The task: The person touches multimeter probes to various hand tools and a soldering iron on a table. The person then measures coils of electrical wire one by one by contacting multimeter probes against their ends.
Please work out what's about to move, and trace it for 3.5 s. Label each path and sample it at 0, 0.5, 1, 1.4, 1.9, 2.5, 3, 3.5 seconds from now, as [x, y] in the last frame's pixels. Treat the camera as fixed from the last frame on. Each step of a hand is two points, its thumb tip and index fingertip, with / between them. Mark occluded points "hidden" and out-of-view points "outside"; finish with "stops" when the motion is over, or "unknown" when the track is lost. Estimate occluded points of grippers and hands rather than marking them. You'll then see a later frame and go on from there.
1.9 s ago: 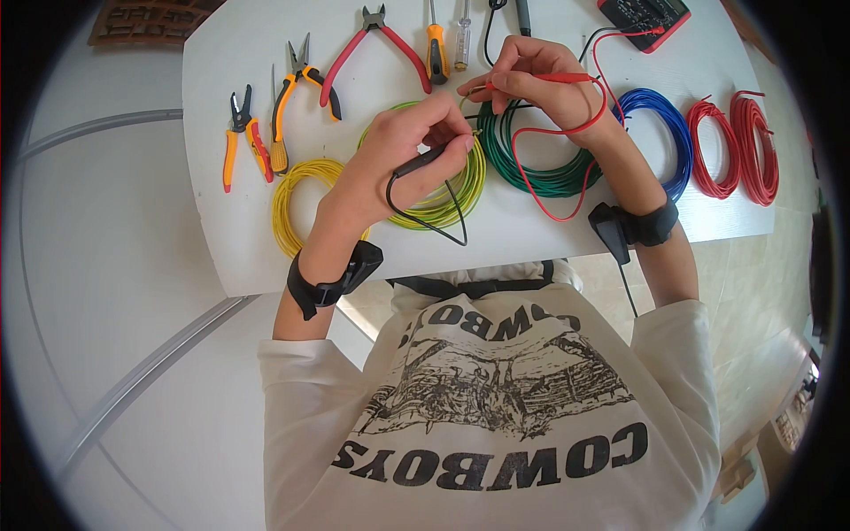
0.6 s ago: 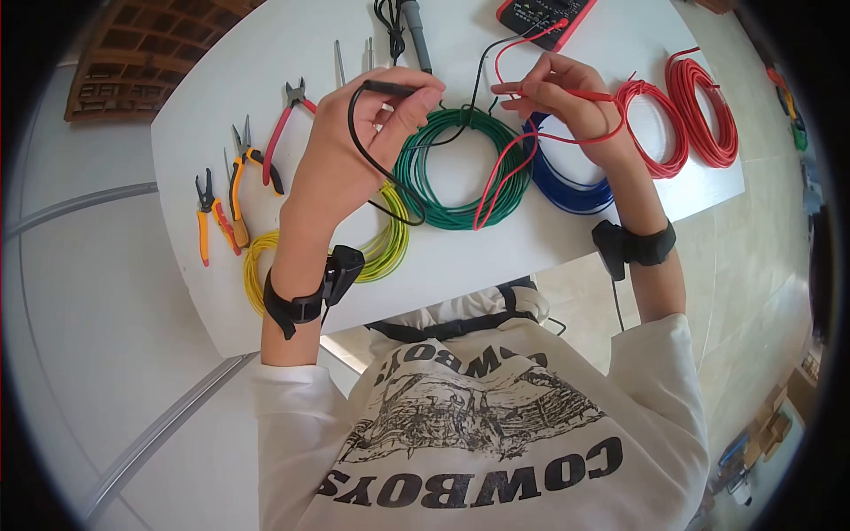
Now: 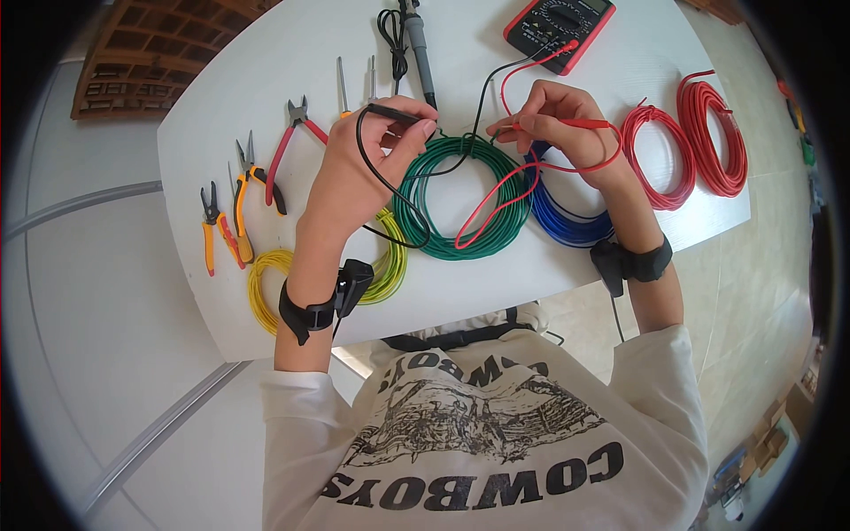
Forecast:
black multimeter probe: [397, 114] [395, 115] [399, 119] [400, 119] [397, 118] [397, 118] [455, 140] [490, 178]
red multimeter probe: [568, 123] [566, 126] [568, 126] [566, 125] [567, 126] [566, 125] [681, 237] [605, 176]
left hand: [428, 126]/[430, 122] [422, 124]/[428, 118] [427, 130]/[430, 122] [428, 127]/[432, 122] [427, 130]/[427, 122] [427, 129]/[429, 121] [499, 153]/[501, 138] [528, 176]/[527, 161]
right hand: [528, 117]/[530, 126] [526, 119]/[531, 129] [527, 122]/[533, 128] [527, 120]/[531, 128] [526, 120]/[530, 129] [527, 121]/[530, 127] [640, 220]/[643, 225] [573, 167]/[574, 169]

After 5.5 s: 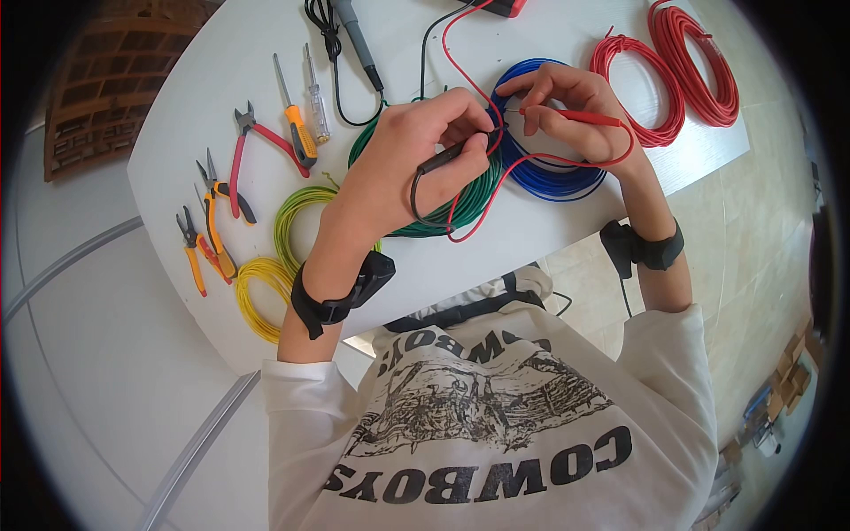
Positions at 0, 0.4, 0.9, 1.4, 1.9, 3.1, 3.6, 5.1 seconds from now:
black multimeter probe: [446, 155] [446, 155] [444, 154] [450, 152] [458, 150] [589, 15] stops
red multimeter probe: [578, 117] [578, 116] [578, 115] [579, 115] [622, 115] [684, 80] stops
right hand: [541, 116]/[531, 113] [541, 115]/[541, 118] [539, 116]/[541, 118] [539, 116]/[540, 118] [583, 104]/[581, 102] [659, 53]/[659, 59] stops

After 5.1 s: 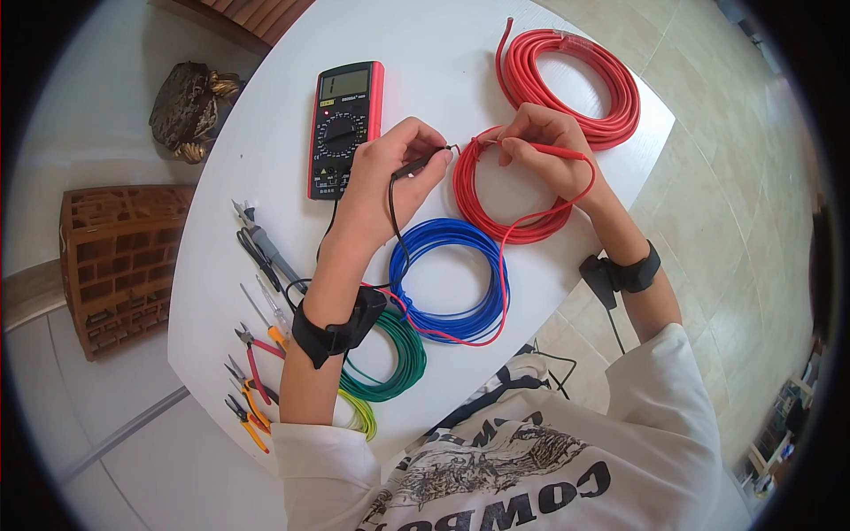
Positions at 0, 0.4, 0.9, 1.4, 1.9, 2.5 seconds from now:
black multimeter probe: [417, 165] [420, 162] [386, 115] [482, 40] [488, 41] [490, 40]
red multimeter probe: [545, 149] [546, 147] [603, 111] [602, 86] [593, 77] [592, 73]
left hand: [447, 154]/[439, 148] [449, 154]/[440, 147] [445, 73]/[432, 92] [509, 28]/[511, 35] stops
right hand: [506, 141]/[510, 147] [510, 140]/[512, 146] [572, 83]/[569, 96] [587, 69]/[578, 58] [583, 73]/[575, 57] [582, 73]/[573, 57]

